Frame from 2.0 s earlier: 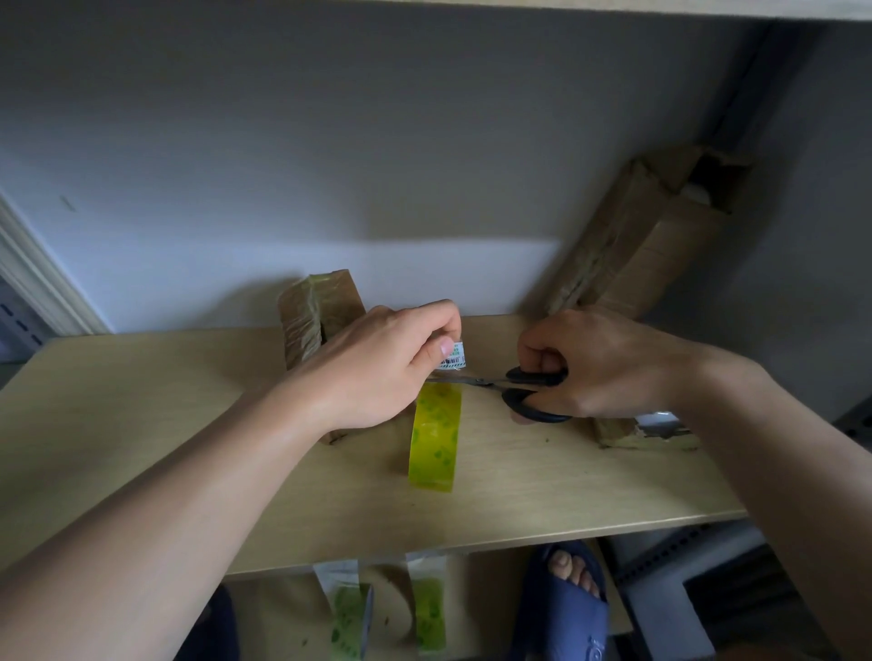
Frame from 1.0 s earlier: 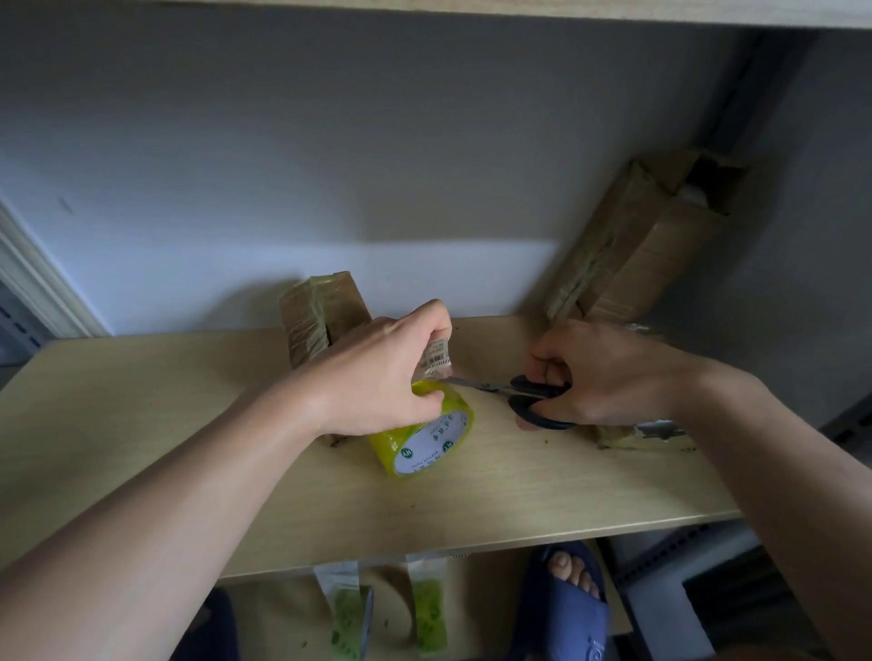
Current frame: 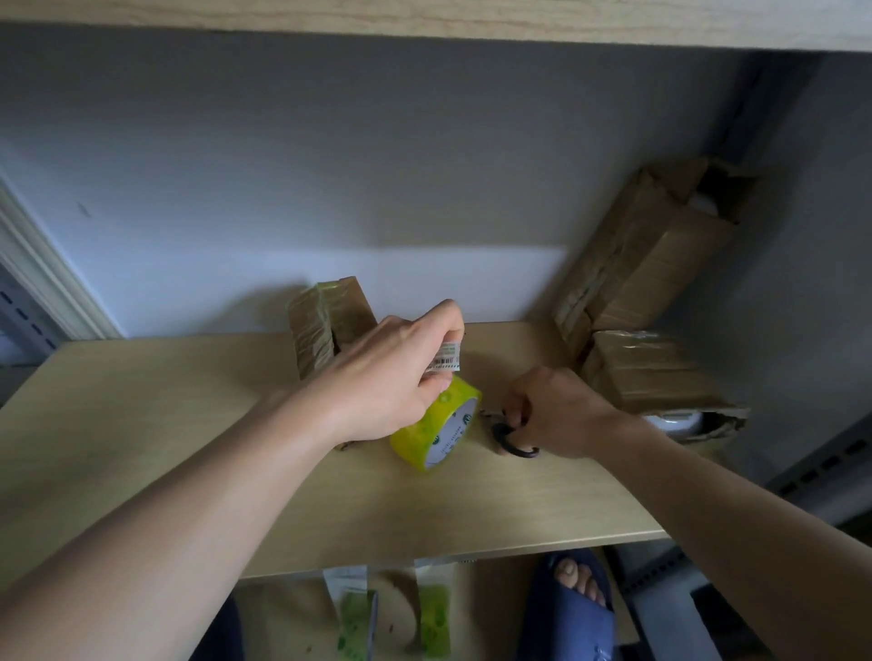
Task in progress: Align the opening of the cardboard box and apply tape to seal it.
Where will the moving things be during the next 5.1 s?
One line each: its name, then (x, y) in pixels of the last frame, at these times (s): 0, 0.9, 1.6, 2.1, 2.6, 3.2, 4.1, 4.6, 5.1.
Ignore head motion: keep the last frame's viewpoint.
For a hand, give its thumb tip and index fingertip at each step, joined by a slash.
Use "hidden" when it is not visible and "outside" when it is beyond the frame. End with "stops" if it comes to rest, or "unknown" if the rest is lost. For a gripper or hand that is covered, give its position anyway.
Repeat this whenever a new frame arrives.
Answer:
yellow tape roll: (436, 424) (434, 424) (428, 422) (450, 418) (402, 470) (424, 430) (436, 436) (422, 442) (416, 439)
small white printed tape tab: (444, 357) (490, 354) hidden hidden (492, 381) stops
left hand: (452, 371)/(447, 349) (440, 361)/(475, 326) (424, 364)/(460, 358) (426, 342)/(454, 346) (391, 404)/(404, 408) (390, 367)/(392, 381) (386, 346)/(403, 358) (405, 361)/(419, 331) (409, 359)/(411, 375)
right hand: (514, 435)/(517, 424) (499, 349)/(497, 343) (493, 394)/(472, 359) (449, 372)/(440, 371) (408, 415)/(388, 427) (406, 388)/(392, 387) (415, 386)/(436, 420) (407, 413)/(437, 443) (511, 433)/(530, 418)

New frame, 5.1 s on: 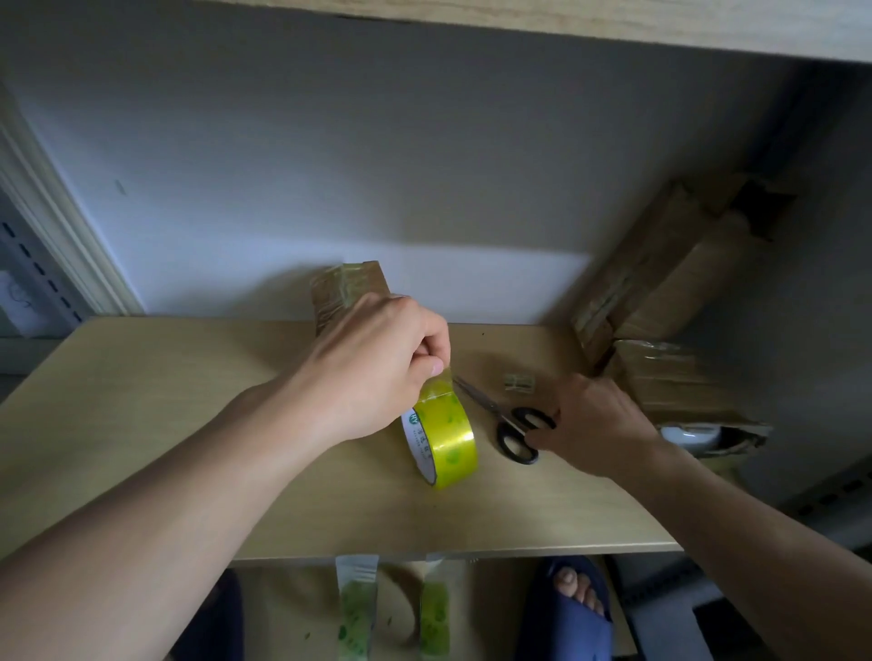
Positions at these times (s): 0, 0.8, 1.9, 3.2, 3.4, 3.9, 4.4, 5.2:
yellow tape roll: (439, 433) (433, 429) (452, 421) (457, 423) (458, 418) (462, 418) (451, 428) (464, 429)
left hand: (436, 354)/(437, 369) (429, 363)/(449, 323) (486, 398)/(476, 372) (466, 357)/(477, 329) (463, 353)/(478, 330) (459, 362)/(484, 342) (432, 385)/(484, 356) (476, 370)/(486, 343)
right hand: (526, 435)/(547, 422) (430, 371)/(438, 372) (465, 349)/(462, 351) (470, 337)/(471, 334) (469, 335)/(474, 334) (462, 331)/(479, 338) (454, 343)/(472, 325) (535, 318)/(522, 331)

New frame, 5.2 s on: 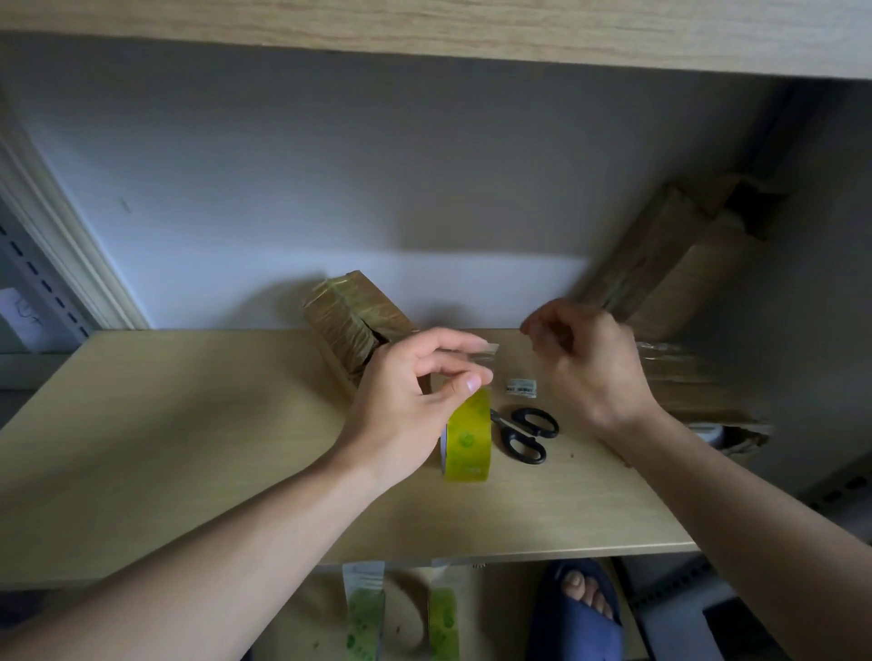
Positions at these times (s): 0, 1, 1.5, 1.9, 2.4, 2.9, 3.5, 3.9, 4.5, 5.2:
yellow tape roll: (466, 433) (452, 437) (453, 435) (459, 442) (457, 438) (446, 437) (444, 443) (443, 445) (429, 440) (435, 435)
black-handled scissors: (514, 427) (573, 405) (526, 407) (524, 407) (530, 407) (529, 405) (528, 407) (542, 410) (544, 420) hidden
strip of clear tape: (470, 357) (463, 366) (467, 364) (468, 366) (468, 363) (467, 359) (476, 367) (480, 363) (454, 332) (458, 339)
left hand: (476, 375)/(486, 348) (419, 412)/(474, 359) (430, 413)/(481, 356) (435, 411)/(481, 353) (434, 414)/(479, 356) (438, 422)/(475, 348) (468, 434)/(490, 348) (467, 436)/(490, 339) (443, 428)/(461, 313) (430, 394)/(452, 325)
right hand: (534, 322)/(521, 335) (592, 436)/(585, 391) (541, 439)/(544, 393) (536, 427)/(553, 406) (548, 424)/(564, 414) (550, 424)/(558, 409) (550, 431)/(553, 404) (562, 437)/(566, 413) (548, 433)/(570, 428) (428, 410)/(431, 388)

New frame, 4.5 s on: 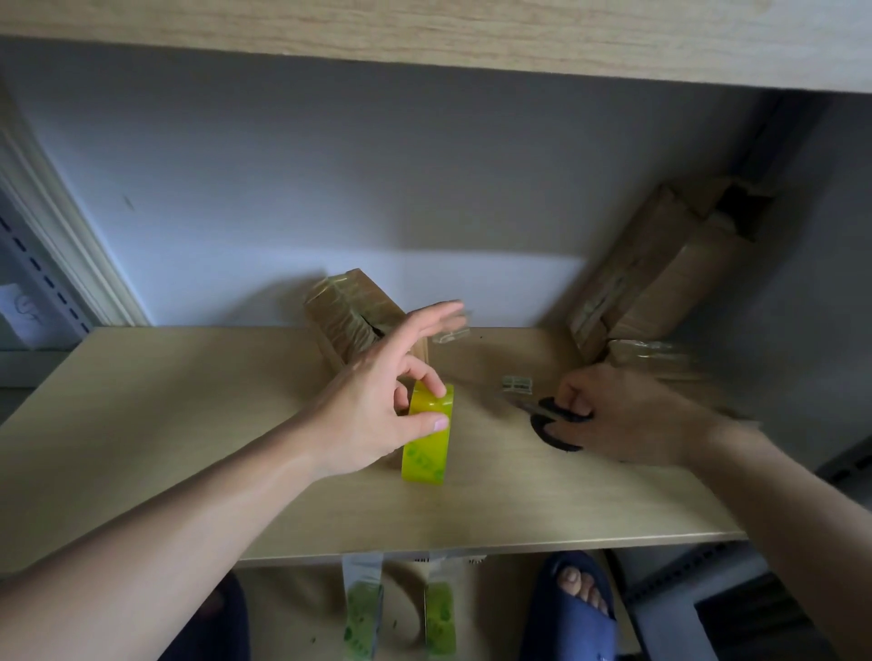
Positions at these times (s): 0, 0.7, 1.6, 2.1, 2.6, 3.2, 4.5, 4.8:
yellow tape roll: (428, 433) (432, 428) (434, 430) (428, 435) (454, 467) (458, 422) stops
black-handled scissors: (540, 414) hidden (528, 431) stops
strip of clear tape: (452, 328) (457, 336) (442, 347) (446, 346) (460, 364) (434, 345) (383, 309) (415, 291)
left hand: (442, 423)/(460, 310) (429, 389)/(451, 322) (438, 413)/(443, 338) (434, 404)/(444, 337) (461, 416)/(477, 357) (409, 384)/(443, 326) (346, 345)/(386, 263) (291, 315)/(310, 255)
right hand: (544, 429)/(565, 424) (427, 405)/(430, 383) (451, 383)/(452, 391) (441, 393)/(442, 392) (463, 400)/(469, 412) (497, 421)/(500, 427) (403, 310)/(403, 321) (428, 295)/(425, 301)

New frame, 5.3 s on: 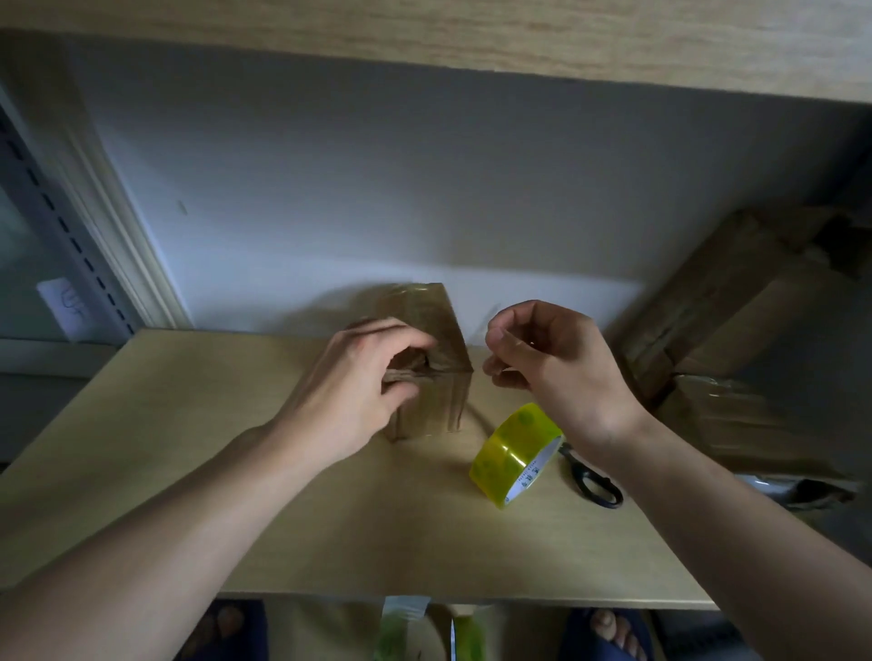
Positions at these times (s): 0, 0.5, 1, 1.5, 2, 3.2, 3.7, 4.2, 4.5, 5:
small brown cardboard box: (425, 363) (403, 359) (385, 360) (394, 361) (423, 372) (426, 379) (426, 378) (434, 376) (432, 378) (432, 362)
strip of clear tape: (486, 327) (448, 328) (401, 335) (413, 329) (423, 340) (417, 359) (420, 364) (425, 359) (420, 351) (434, 302)
left hand: (417, 393)/(432, 347) (384, 372)/(404, 359) (368, 363)/(403, 363) (390, 338)/(390, 365) (418, 360)/(414, 355) (411, 361)/(412, 380) (413, 377)/(407, 386) (412, 372)/(415, 380) (394, 353)/(406, 381) (364, 335)/(371, 349)
right hand: (494, 335)/(490, 343) (462, 330)/(456, 312) (406, 323)/(401, 288) (421, 320)/(415, 298) (418, 341)/(414, 308) (414, 349)/(422, 324) (415, 344)/(432, 328) (423, 336)/(440, 321) (422, 330)/(431, 318) (448, 274)/(463, 269)

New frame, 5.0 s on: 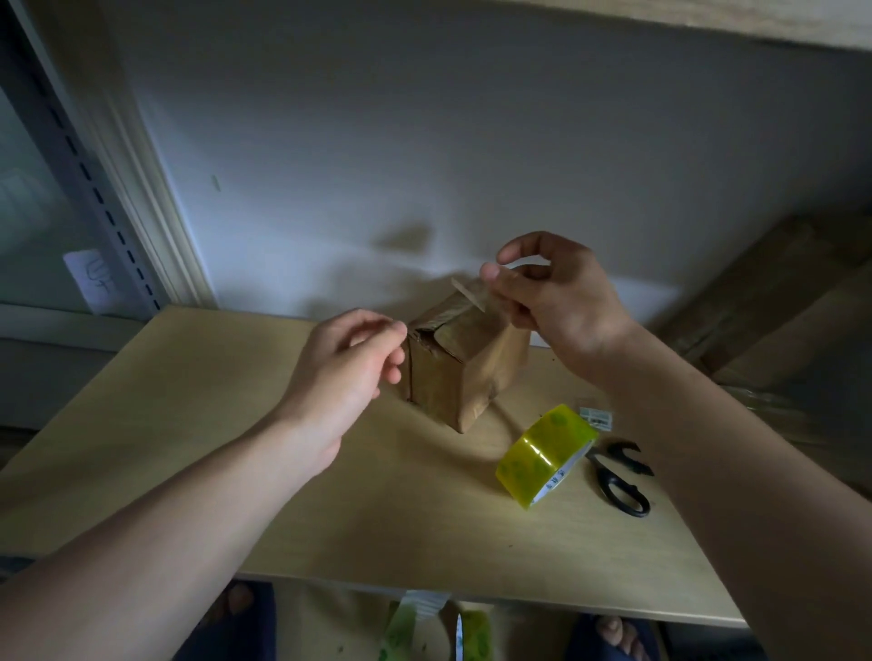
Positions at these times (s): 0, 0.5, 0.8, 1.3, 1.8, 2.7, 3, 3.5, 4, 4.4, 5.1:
strip of clear tape: (470, 294) (492, 294) hidden hidden hidden (450, 359) (453, 359) (456, 365) stops
left hand: (398, 325)/(404, 339) (423, 333)/(425, 307) (432, 310)/(434, 318) (440, 330)/(440, 336) (476, 353)/(463, 357) (437, 340)/(455, 347) (469, 330)/(444, 396) (464, 379)/(470, 394) (461, 388)/(467, 406) (457, 392)/(460, 408) (468, 376)/(446, 407)
right hand: (487, 266)/(502, 263) (485, 261)/(487, 266) (445, 350)/(476, 344) (496, 331)/(529, 349) (501, 349)/(483, 361) (456, 345)/(454, 308) (462, 344)/(460, 311) (464, 345)/(466, 315) (471, 338)/(473, 321) (453, 357)/(472, 338) (454, 347)/(481, 328)

